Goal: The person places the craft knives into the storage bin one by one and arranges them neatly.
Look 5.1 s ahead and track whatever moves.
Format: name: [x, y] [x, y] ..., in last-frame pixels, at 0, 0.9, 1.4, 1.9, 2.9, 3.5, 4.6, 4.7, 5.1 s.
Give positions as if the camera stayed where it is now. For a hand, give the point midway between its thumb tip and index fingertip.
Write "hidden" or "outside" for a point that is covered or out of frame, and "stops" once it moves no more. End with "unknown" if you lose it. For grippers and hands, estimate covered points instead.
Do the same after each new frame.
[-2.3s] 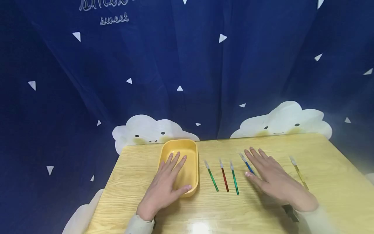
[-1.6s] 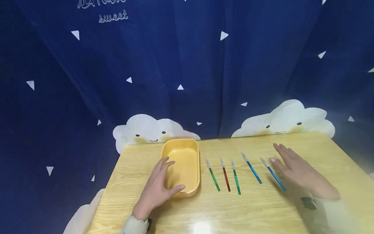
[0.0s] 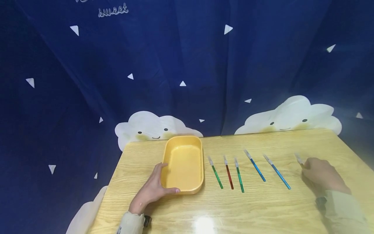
gold craft knife: [307, 169] [305, 171] [284, 159] [231, 152] [172, 162] [171, 166] stops
left hand: [175, 176] [170, 176] [169, 179] stops
right hand: [306, 168] [304, 170] [283, 159] [231, 149] [175, 160] [175, 163] [187, 138] [200, 138] [248, 145]

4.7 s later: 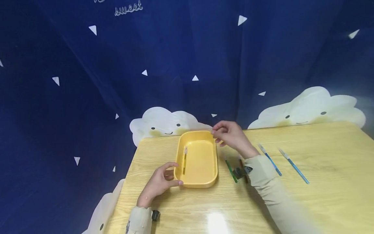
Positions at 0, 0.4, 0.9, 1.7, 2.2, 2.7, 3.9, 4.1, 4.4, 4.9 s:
blue craft knife: [294, 166] [294, 166] [294, 166] [296, 167] [280, 154] [222, 141] [190, 160] stops
right hand: [214, 133] [263, 139] [288, 153] [295, 162] [276, 149] [223, 137] [192, 155] [192, 154] [192, 156] [187, 141]

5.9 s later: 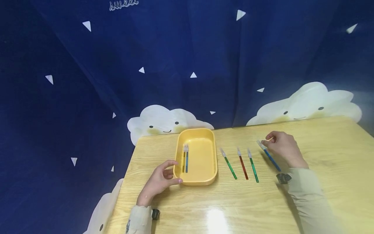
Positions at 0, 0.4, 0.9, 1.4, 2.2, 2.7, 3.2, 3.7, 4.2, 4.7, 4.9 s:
blue craft knife: [269, 156] [268, 157] [269, 157] [268, 154] [259, 149] [238, 143] [200, 144] [190, 157] stops
right hand: [264, 142] [269, 155] [271, 156] [268, 150] [258, 144] [240, 140] [203, 141] [193, 153] stops

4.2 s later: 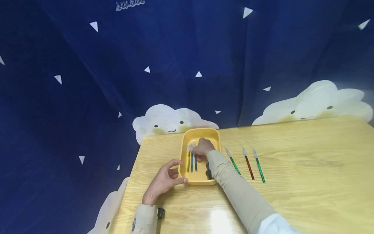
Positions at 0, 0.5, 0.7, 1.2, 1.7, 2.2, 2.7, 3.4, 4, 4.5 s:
teal-green craft knife: [259, 166] [259, 166] [259, 166] [259, 166] [259, 166] [259, 166] [261, 166] [254, 157] [208, 144] [197, 154]
right hand: [198, 153] [197, 154] [197, 152] [195, 137] [237, 140] [261, 161] [263, 161] [257, 152] [209, 141] [200, 150]

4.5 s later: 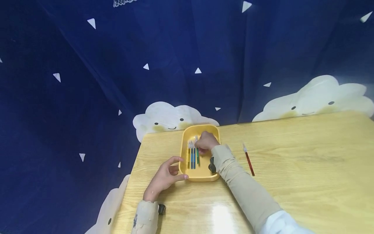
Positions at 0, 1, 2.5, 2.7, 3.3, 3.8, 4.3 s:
red craft knife: [248, 159] [248, 159] [249, 160] [249, 159] [248, 155] [223, 142] [199, 148]
right hand: [200, 147] [199, 149] [249, 155] [250, 155] [249, 150] [224, 138] [201, 144]

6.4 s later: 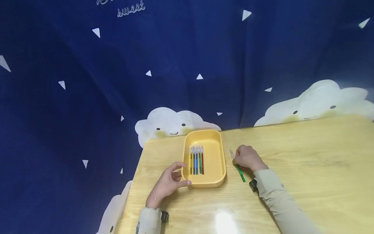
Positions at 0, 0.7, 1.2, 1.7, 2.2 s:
green craft knife: [237, 166] [239, 162] [238, 157] [217, 149] hidden
right hand: [238, 162] [240, 158] [238, 151] [219, 144] unknown

